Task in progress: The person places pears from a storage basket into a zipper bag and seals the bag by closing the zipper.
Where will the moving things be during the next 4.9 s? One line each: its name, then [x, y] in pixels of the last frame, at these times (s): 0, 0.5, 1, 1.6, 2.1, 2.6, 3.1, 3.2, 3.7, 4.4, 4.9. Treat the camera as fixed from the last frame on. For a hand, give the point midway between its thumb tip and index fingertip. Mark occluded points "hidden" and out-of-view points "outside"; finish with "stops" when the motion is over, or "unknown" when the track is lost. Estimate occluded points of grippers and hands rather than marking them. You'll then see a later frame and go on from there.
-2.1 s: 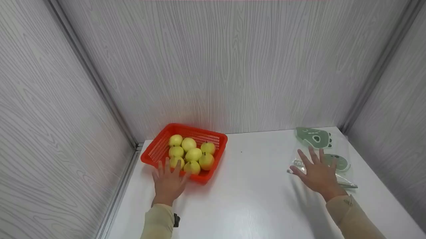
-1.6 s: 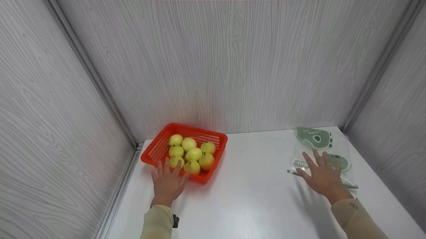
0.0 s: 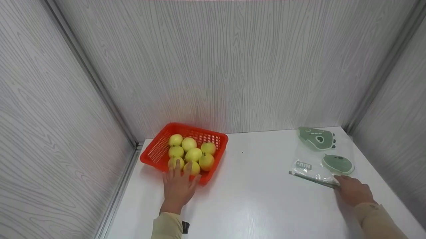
clear zipper bag with green print: [324, 156] [324, 156] [323, 156] [323, 155] [318, 155] [309, 159] [298, 159] [297, 159] [287, 160] [286, 167] [286, 174]

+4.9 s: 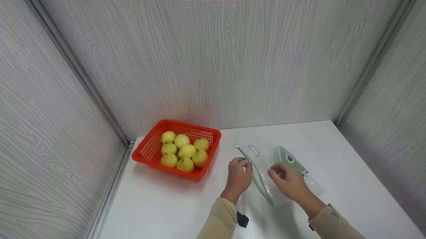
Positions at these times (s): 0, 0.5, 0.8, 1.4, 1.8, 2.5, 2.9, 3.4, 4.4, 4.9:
clear zipper bag with green print: [278, 169] [278, 169] [278, 169] [274, 172] [269, 169] [272, 173] [281, 170] [277, 168] stops
left hand: [249, 164] [250, 162] [250, 163] [243, 163] [235, 165] [238, 166] [213, 161] [186, 157] [190, 162] [186, 155]
right hand: [265, 167] [258, 165] [262, 161] [273, 155] [274, 154] [271, 156] [270, 157] [271, 155] [272, 151] [272, 151]

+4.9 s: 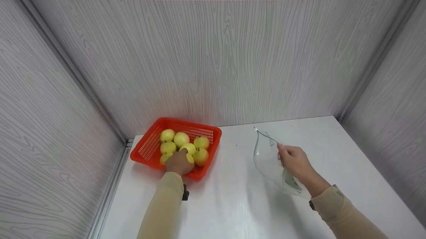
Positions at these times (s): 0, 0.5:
yellow pear: [186, 159] [191, 146]
left hand: [186, 154] [191, 142]

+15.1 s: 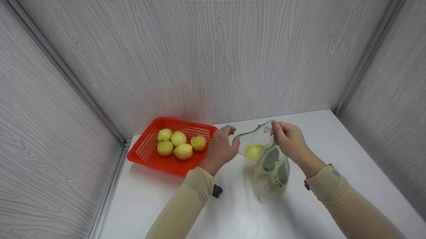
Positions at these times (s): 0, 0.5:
left hand: [236, 131] [199, 143]

